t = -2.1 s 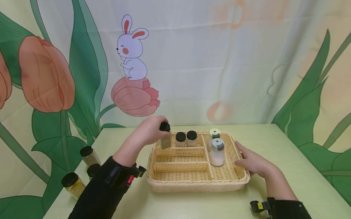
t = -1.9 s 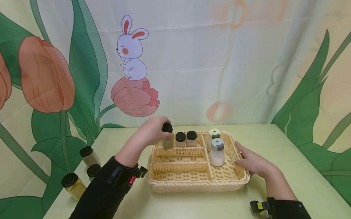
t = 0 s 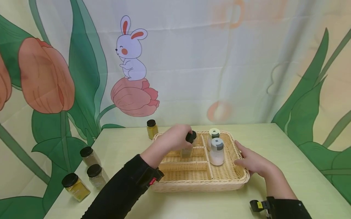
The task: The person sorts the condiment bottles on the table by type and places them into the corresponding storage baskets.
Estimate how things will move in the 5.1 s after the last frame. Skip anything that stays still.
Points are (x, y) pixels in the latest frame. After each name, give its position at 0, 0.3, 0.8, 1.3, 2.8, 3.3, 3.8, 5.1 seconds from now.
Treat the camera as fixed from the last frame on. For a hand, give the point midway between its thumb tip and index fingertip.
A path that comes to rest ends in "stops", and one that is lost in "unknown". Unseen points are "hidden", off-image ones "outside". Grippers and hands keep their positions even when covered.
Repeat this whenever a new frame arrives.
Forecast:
black-lidded jar of brown spice: (188, 145) (190, 148) (191, 150) stops
left hand: (191, 141) (193, 143) (194, 145) (194, 147) (194, 148) (192, 148) (186, 143) (149, 146)

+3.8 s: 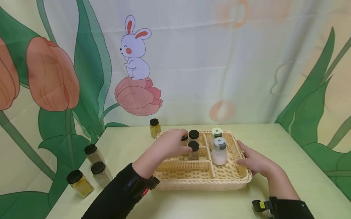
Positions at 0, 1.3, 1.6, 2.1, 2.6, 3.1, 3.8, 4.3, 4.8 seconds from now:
black-lidded jar of beige spice: (101, 174) (101, 174) (101, 174) (101, 174) (101, 174) (101, 173) (110, 162) (114, 159) (113, 159)
left hand: (189, 142) (152, 145) (141, 146) (128, 150) (114, 157) (111, 162) (120, 153) stops

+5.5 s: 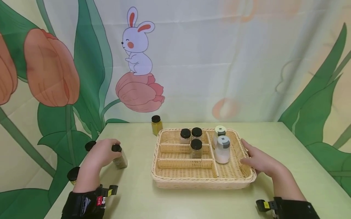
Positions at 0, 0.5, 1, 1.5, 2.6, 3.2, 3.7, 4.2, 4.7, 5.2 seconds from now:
black-lidded jar of beige spice: (119, 157) (121, 152) (117, 146) (117, 140) (122, 138) (130, 138) (140, 139) (152, 142) (160, 143) (167, 143)
left hand: (122, 148) (121, 142) (120, 135) (120, 130) (128, 125) (140, 126) (149, 126) (159, 129) (166, 130) (170, 130)

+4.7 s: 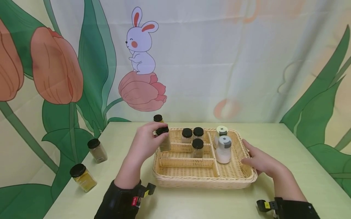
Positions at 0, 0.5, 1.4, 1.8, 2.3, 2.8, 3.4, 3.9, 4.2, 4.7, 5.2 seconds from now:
black-lidded jar of beige spice: (164, 139) (169, 139) (175, 140) (177, 141) (180, 141) (185, 144) (185, 147) stops
left hand: (168, 129) (172, 129) (178, 130) (182, 129) (184, 131) (186, 138) (186, 141) (186, 143) stops

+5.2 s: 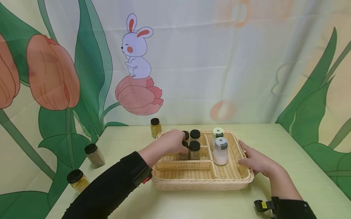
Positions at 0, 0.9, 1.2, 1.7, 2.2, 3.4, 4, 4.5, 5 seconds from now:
left hand: (184, 148) (174, 131) (166, 127) (145, 126) unknown

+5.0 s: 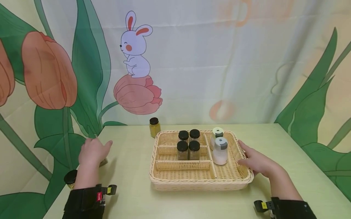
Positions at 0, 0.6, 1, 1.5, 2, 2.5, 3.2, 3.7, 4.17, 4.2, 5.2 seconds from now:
black-lidded jar of gray-brown spice: (103, 161) (107, 154) (108, 153) (107, 153) (107, 153) (110, 145) (113, 144) (116, 142) (127, 142) (128, 141) (146, 137)
left hand: (107, 142) (107, 139) (109, 140) (108, 142) (109, 142) (112, 135) (118, 132) (120, 130) (129, 129) (129, 129) (152, 125)

